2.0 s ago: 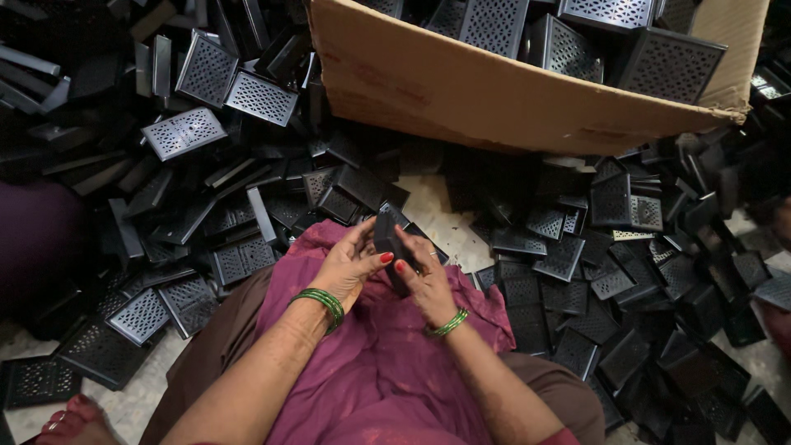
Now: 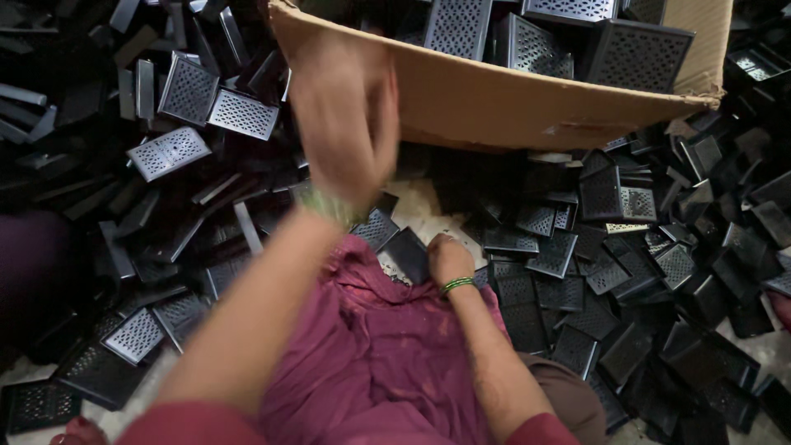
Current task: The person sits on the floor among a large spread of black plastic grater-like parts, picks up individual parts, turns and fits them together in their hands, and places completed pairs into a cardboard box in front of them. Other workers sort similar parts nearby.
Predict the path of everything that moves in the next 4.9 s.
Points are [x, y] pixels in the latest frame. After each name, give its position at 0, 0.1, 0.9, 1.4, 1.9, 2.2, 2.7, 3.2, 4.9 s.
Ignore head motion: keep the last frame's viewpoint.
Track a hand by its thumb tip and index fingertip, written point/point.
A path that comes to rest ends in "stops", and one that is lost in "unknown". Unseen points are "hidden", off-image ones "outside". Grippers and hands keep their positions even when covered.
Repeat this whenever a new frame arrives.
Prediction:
black perforated plastic part: [409, 253] [419, 249] [426, 218] [399, 244] [399, 249] [400, 250] [401, 250] [410, 230] hidden
black perforated plastic part: [374, 230] [376, 230] [382, 234] [382, 242] [387, 230] [389, 225] [389, 226] [395, 231] hidden
left hand: [396, 133]/[384, 110] [400, 203]/[389, 185] [391, 225]/[388, 214] [389, 236]/[390, 220] [400, 242]/[388, 209] [401, 245]/[392, 212] [403, 245]/[391, 211] [404, 239]/[404, 230] [296, 60]/[277, 54]
right hand: [434, 246]/[433, 245] [444, 240]/[441, 240] [438, 224]/[433, 210] [400, 247]/[404, 222] [404, 250]/[408, 219] [406, 257]/[406, 223] [407, 253]/[410, 220] [401, 252]/[414, 212] [439, 227]/[444, 218]

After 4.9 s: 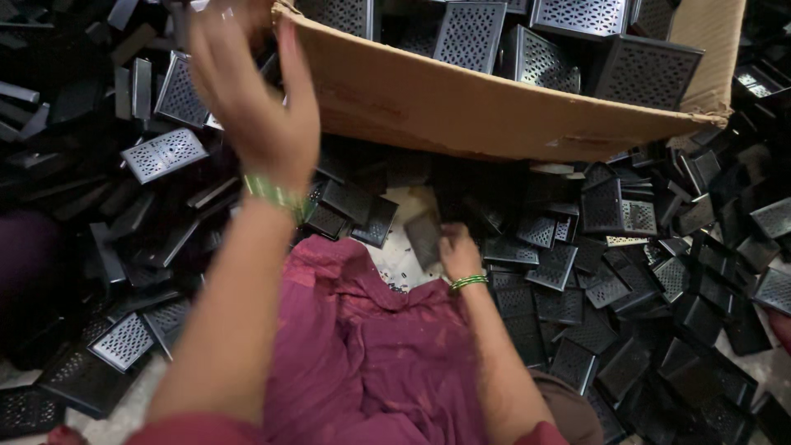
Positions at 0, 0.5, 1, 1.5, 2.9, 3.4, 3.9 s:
black perforated plastic part: [424, 240] [427, 240] [426, 244] [396, 263] [396, 258] [282, 51] hidden
black perforated plastic part: [347, 201] [360, 224] [375, 250] [383, 242] [393, 256] [277, 52] hidden
black perforated plastic part: hidden hidden hidden hidden hidden [395, 256] [419, 241]
left hand: [298, 67]/[279, 60] [362, 195]/[362, 193] [379, 269]/[368, 222] [383, 273]/[381, 232] [383, 281]/[376, 273] [269, 88]/[237, 50] [394, 23]/outside
right hand: [438, 235]/[444, 226] [422, 265]/[430, 235] [422, 260]/[438, 228] [398, 265]/[399, 223] [414, 236]/[411, 249] [394, 271]/[402, 230] [411, 260]/[438, 223]

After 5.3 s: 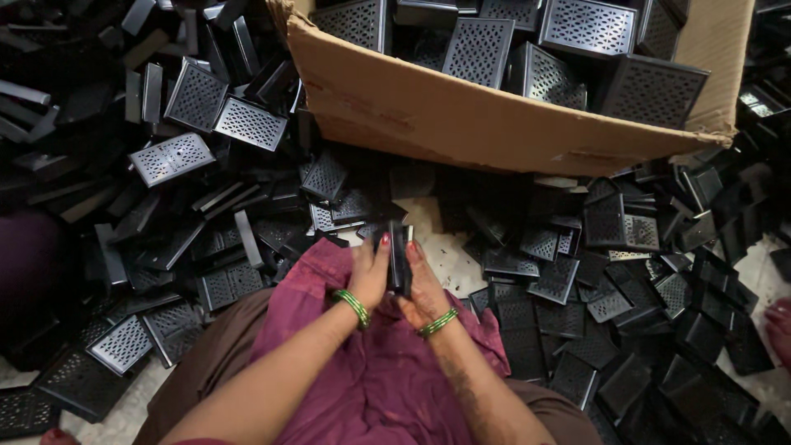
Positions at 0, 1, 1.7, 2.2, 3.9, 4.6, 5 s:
black perforated plastic part: hidden hidden hidden hidden [404, 251] [417, 260] [404, 266]
left hand: [387, 238]/[378, 232] [403, 249]/[400, 230] [385, 237]/[399, 236] [382, 238]/[380, 241] [391, 219]/[383, 220] [429, 210]/[422, 167] [398, 250]/[397, 235]
right hand: [415, 243]/[397, 236] [414, 251]/[418, 226] [389, 263]/[401, 228] [421, 249]/[417, 248] [389, 266]/[424, 234] [407, 269]/[424, 248] [415, 268]/[416, 249]

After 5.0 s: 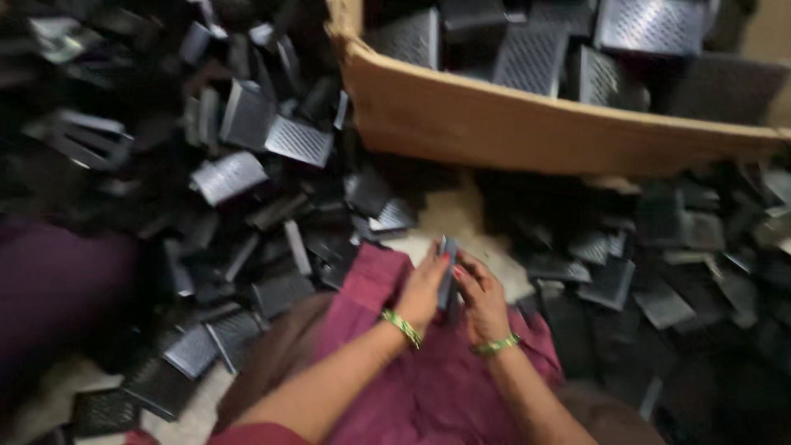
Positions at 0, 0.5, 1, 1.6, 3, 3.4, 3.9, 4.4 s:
black perforated plastic part: [449, 272] [467, 308] [468, 297] [457, 283] [448, 280] [441, 275] hidden hidden
black perforated plastic part: [442, 269] [460, 309] [463, 297] [451, 283] [444, 278] [438, 273] hidden hidden
left hand: [443, 257]/[440, 241] [455, 299]/[451, 275] [461, 288]/[450, 262] [444, 276]/[452, 264] [438, 251]/[435, 248] [425, 241]/[419, 245] unknown
right hand: [461, 275]/[460, 255] [478, 285]/[473, 270] [477, 276]/[472, 261] [471, 267]/[467, 250] [467, 258]/[461, 251] [453, 267]/[453, 259] [509, 248]/[520, 236] [474, 257]/[483, 239]

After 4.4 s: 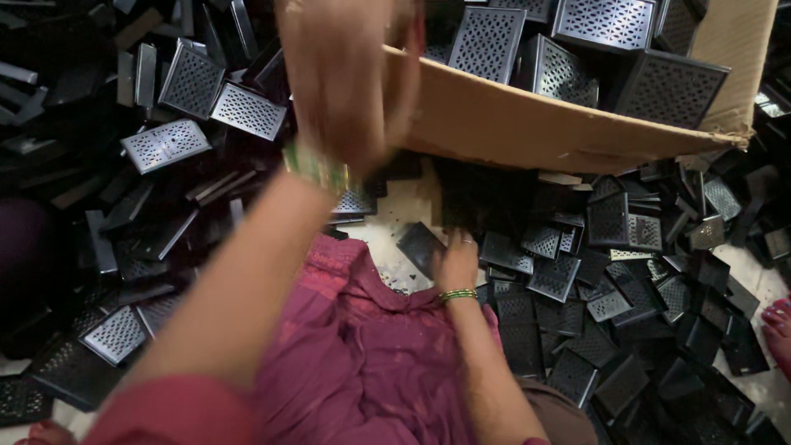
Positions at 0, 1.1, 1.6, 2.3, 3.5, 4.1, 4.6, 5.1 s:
black perforated plastic part: [421, 248] [405, 247] [382, 255] [380, 257] hidden hidden hidden hidden
black perforated plastic part: hidden [376, 217] [373, 253] [373, 255] hidden hidden hidden hidden
black perforated plastic part: hidden hidden hidden hidden hidden [469, 245] [452, 257] [452, 262]
left hand: [419, 22]/[409, 3] [359, 202]/[376, 222] [355, 225]/[394, 234] [371, 222]/[367, 230] unknown
right hand: [432, 248]/[442, 230] [406, 256]/[416, 214] [369, 274]/[392, 226] [384, 264]/[387, 233] [464, 254]/[479, 229] [469, 263]/[479, 246] [434, 278]/[472, 233] [462, 247]/[468, 236]

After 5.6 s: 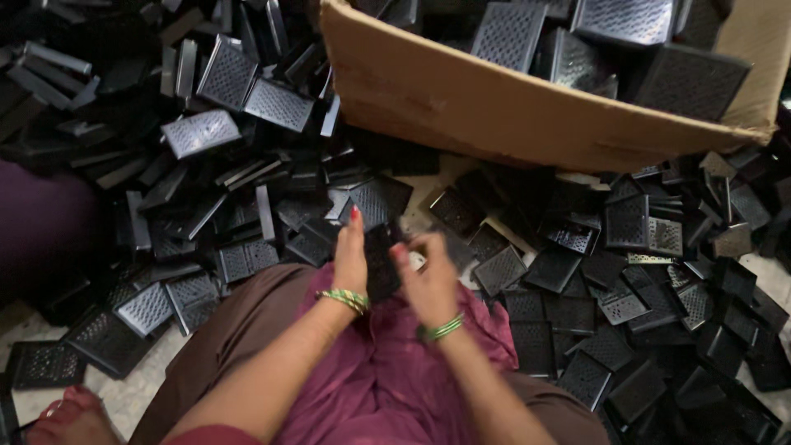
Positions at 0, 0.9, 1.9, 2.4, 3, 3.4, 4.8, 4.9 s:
black perforated plastic part: [395, 251] [394, 253] [405, 251] [413, 260] hidden hidden hidden hidden
black perforated plastic part: [377, 260] [387, 253] [399, 250] [408, 260] hidden hidden hidden hidden
black perforated plastic part: hidden [450, 244] [450, 244] [441, 242] [428, 240] [448, 231] [423, 231] [428, 232]
black perforated plastic part: hidden [368, 206] [368, 206] [368, 206] [368, 206] [368, 206] [410, 239] [403, 242]
left hand: [351, 213]/[373, 234] [371, 221]/[393, 224] [386, 227]/[403, 231] [405, 250]/[406, 250] unknown
right hand: [404, 248]/[419, 247] [390, 264]/[403, 233] [391, 261]/[411, 234] [429, 235]/[429, 243] [419, 257]/[441, 223] [446, 221]/[455, 208] [430, 230]/[423, 211] [435, 228]/[428, 210]

